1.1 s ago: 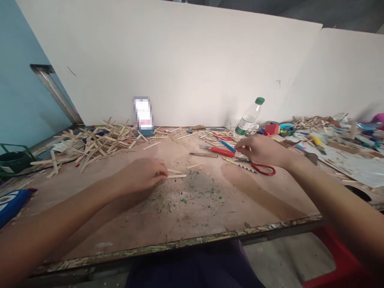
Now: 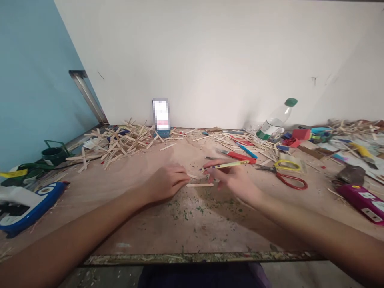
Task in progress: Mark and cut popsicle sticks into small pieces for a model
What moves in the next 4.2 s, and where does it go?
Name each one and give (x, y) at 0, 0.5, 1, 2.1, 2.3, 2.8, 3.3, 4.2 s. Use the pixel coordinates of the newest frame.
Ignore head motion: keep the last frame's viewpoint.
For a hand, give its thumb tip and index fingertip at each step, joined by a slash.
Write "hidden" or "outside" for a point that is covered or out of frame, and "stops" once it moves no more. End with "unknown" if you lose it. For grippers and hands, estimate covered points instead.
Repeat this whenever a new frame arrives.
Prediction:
yellow pencil: (229, 165) (223, 169) (222, 172) (220, 172) stops
wooden popsicle stick: (200, 185) (196, 192) (196, 190) (191, 191) stops
left hand: (188, 178)/(190, 181) (192, 182)/(196, 182) (192, 186)/(195, 190) stops
right hand: (207, 168)/(205, 168) (204, 181)/(205, 180) (206, 182)/(205, 181) stops

